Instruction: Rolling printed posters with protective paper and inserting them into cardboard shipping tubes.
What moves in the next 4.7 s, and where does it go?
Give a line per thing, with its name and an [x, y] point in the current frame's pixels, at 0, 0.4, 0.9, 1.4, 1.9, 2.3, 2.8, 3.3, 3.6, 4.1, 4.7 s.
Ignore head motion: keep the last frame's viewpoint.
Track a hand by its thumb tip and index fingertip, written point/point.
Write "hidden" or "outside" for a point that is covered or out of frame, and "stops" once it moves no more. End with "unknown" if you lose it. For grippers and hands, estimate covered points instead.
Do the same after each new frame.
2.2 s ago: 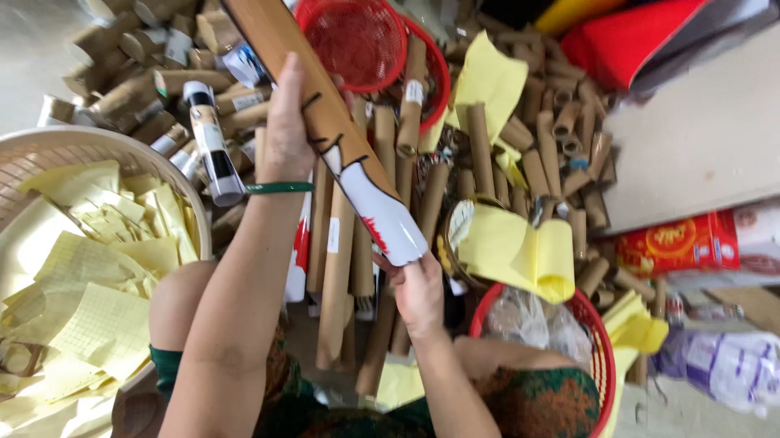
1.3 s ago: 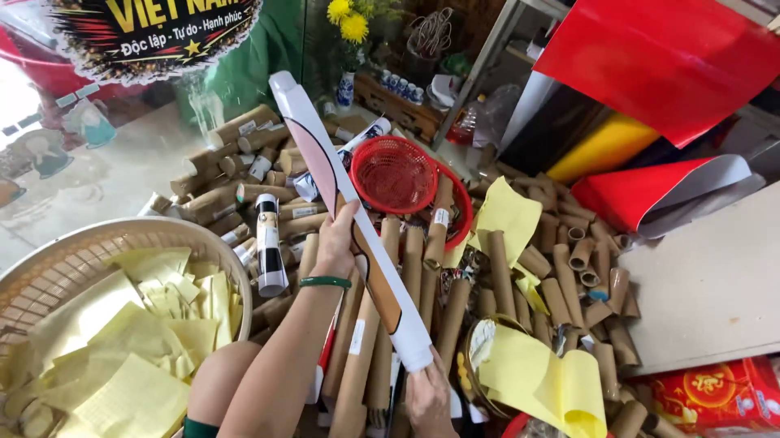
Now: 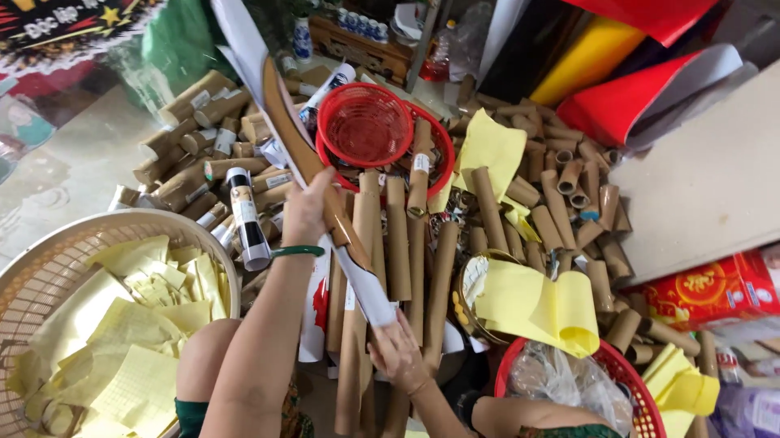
rolled white and brown printed poster: [311, 168] [413, 250] [428, 260] [402, 270] [377, 264] [360, 256] [331, 243] [313, 216] [304, 210] [308, 195] [319, 212]
left hand: [328, 169]/[323, 170] [400, 306]/[400, 278] [376, 309]/[368, 268] [363, 312]/[356, 268] [336, 291]/[339, 249] [337, 281]/[341, 237] [351, 272]/[351, 231] [297, 157]/[305, 162] [297, 158]/[292, 161] [292, 165]/[305, 176] [317, 177]/[313, 186]
right hand: [372, 343]/[373, 326] [468, 208]/[466, 175] [564, 224]/[586, 195] [550, 231]/[535, 231] [553, 260]/[551, 250] [538, 274]/[530, 262] [495, 257]/[484, 257] [382, 326]/[369, 295] [367, 314]/[361, 296] [470, 276]/[433, 264] [416, 309]/[404, 295]

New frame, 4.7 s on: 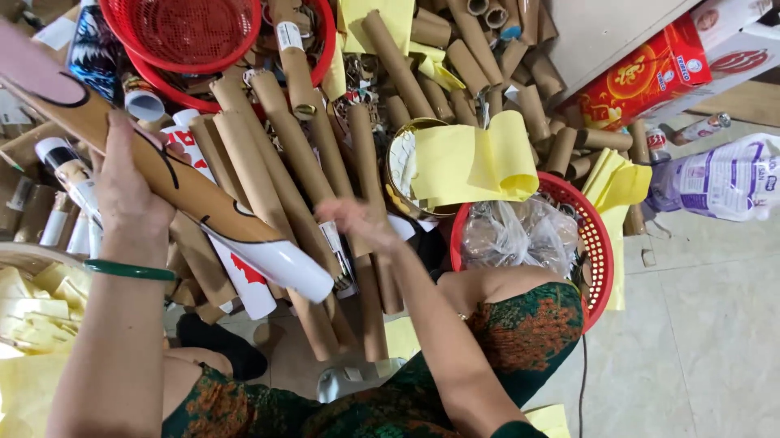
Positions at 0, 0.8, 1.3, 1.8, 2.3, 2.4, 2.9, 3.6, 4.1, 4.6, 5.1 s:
rolled white and brown printed poster: [152, 164] [308, 160] [328, 160] [269, 104] [118, 226] [239, 170] [263, 333] [172, 402] [169, 403] [203, 385] [206, 385]
long yellow protective paper sheet: [473, 161] [473, 161] [472, 157] [476, 59] [251, 316] [268, 309] [217, 315] [199, 345] [196, 345] [215, 332] [197, 341]
left hand: [111, 118]/[118, 131] [332, 160]/[320, 155] [353, 171]/[341, 165] outside/[289, 31] [215, 90]/[233, 98] [282, 224]/[214, 137] [297, 347]/[277, 296] [220, 403]/[194, 348] [214, 405]/[186, 348] [230, 401]/[201, 348] [234, 394]/[204, 347]
right hand: [345, 215]/[329, 204] [402, 199]/[426, 190] [430, 158]/[434, 147] outside [162, 389]/[158, 378] [154, 408]/[157, 393] outside [377, 211]/[383, 199] [380, 186]/[383, 194] [371, 191]/[368, 201] [367, 164]/[357, 183]

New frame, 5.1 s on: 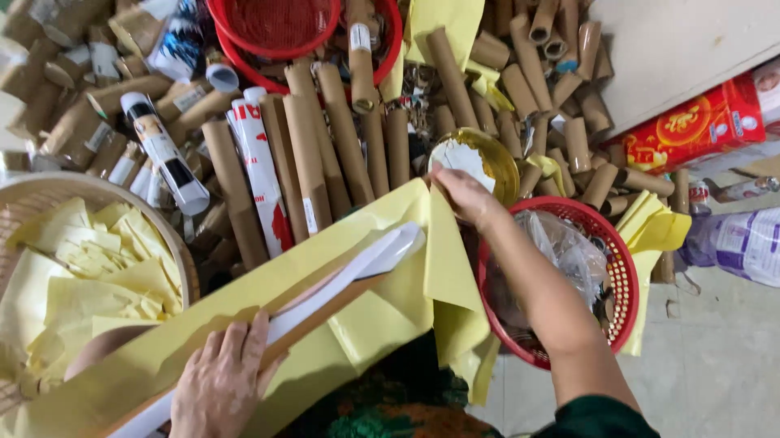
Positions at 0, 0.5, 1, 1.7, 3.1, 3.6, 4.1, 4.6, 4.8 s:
rolled white and brown printed poster: [256, 341] [259, 344] [269, 353] [269, 351] [308, 321] [310, 324] [327, 300] [337, 298] [339, 304]
long yellow protective paper sheet: [256, 298] [260, 304] [251, 309] [275, 303] [314, 280] [289, 287] [323, 259] [341, 255] [343, 263]
small torn yellow paper piece: [461, 286] [466, 236] [415, 101] [397, 141] stops
left hand: [278, 356]/[261, 305] [280, 365]/[260, 313] [286, 377]/[272, 324] [289, 365]/[273, 314] [301, 353]/[280, 308] [323, 347]/[302, 302] [384, 319]/[360, 257] [387, 320]/[370, 258] [377, 309]/[369, 265]
right hand: [435, 169]/[420, 185] [460, 206]/[456, 194] [451, 91]/[444, 80] [440, 254]/[459, 222] [489, 212]/[483, 216] [444, 209]/[442, 202] [509, 188]/[509, 194] [435, 336]/[427, 318] [433, 321]/[430, 314]

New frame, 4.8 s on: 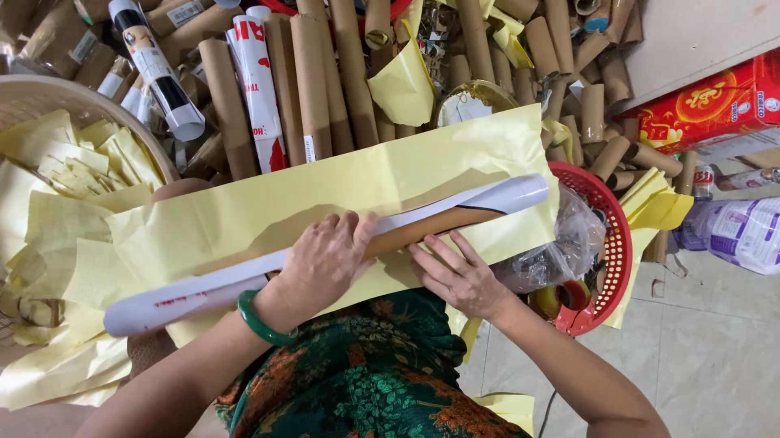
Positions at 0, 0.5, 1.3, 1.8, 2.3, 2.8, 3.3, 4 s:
rolled white and brown printed poster: [329, 253] [338, 279] [305, 244] [358, 245] [388, 237] [386, 250] [422, 235] [438, 251]
long yellow protective paper sheet: [335, 213] [317, 232] [330, 188] [351, 204] [371, 208] [387, 200] [410, 196] [414, 205]
left hand: [369, 261]/[364, 215] [390, 325]/[365, 241] [334, 252]/[355, 205] [368, 284]/[371, 222] [313, 297]/[296, 221] [265, 278]/[283, 229] [289, 236]/[303, 198] [307, 251]/[326, 218]
right hand: [425, 277]/[423, 271] [425, 267]/[429, 265] [437, 278]/[438, 231] [424, 260]/[426, 259] [463, 259]/[463, 258] [465, 264]/[463, 261] [485, 258]/[486, 256] [504, 272]/[503, 279]

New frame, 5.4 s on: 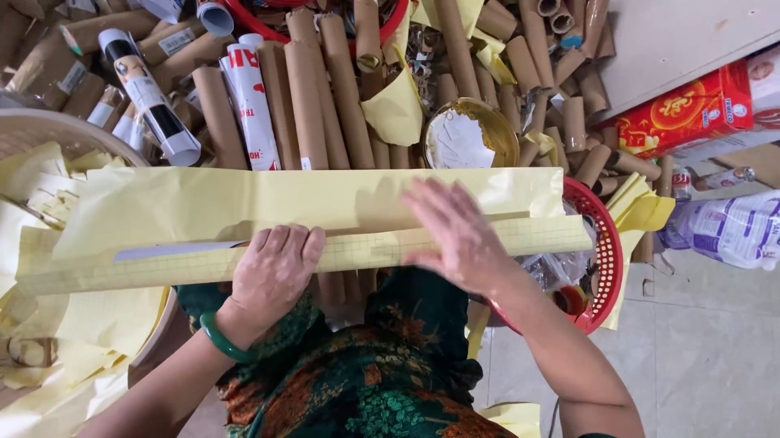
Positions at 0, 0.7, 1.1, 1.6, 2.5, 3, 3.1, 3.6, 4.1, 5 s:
long yellow protective paper sheet: [317, 237] [307, 243] [306, 250] [298, 242] [269, 111] [240, 135] [243, 131] [220, 103] [212, 107] [161, 85]
left hand: [307, 250]/[313, 224] [304, 258]/[301, 226] [328, 276]/[306, 221] [328, 247]/[291, 221] [250, 62]/[255, 61] [187, 59]/[207, 69] [188, 53]/[214, 71] [174, 57]/[195, 68] [157, 60]/[163, 67] [153, 46]/[104, 25]
right hand: [401, 254]/[405, 191] [370, 232]/[380, 203] [417, 265]/[402, 215] [398, 266]/[387, 213] [283, 123]/[300, 113] [322, 175]/[286, 158] [321, 193]/[282, 140] [323, 168]/[305, 132] [344, 173]/[351, 157] [298, 183]/[320, 154]

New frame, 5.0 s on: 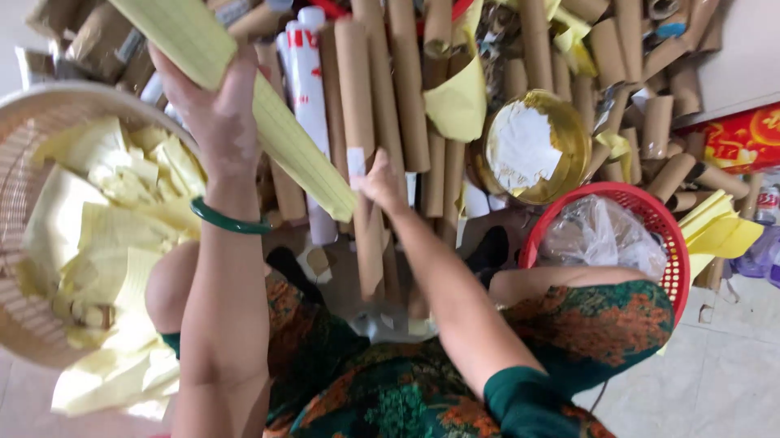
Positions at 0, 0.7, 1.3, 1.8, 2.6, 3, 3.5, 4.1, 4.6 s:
long yellow protective paper sheet: [238, 85] [231, 119] [208, 238] [545, 401] [318, 8] [411, 230] [437, 388] [433, 376] [436, 351]
long cardboard tube with white label: [361, 161] [377, 245] [391, 286] [387, 300] [380, 307] [380, 288] [411, 393] [419, 404] [422, 365]
right hand: [352, 175]/[378, 146] [368, 274]/[369, 205] [382, 304]/[373, 262] [368, 312]/[367, 254] [375, 307]/[374, 238] [370, 288]/[365, 242] [475, 408]/[478, 353] [424, 430]/[438, 381] [454, 374]/[451, 349]

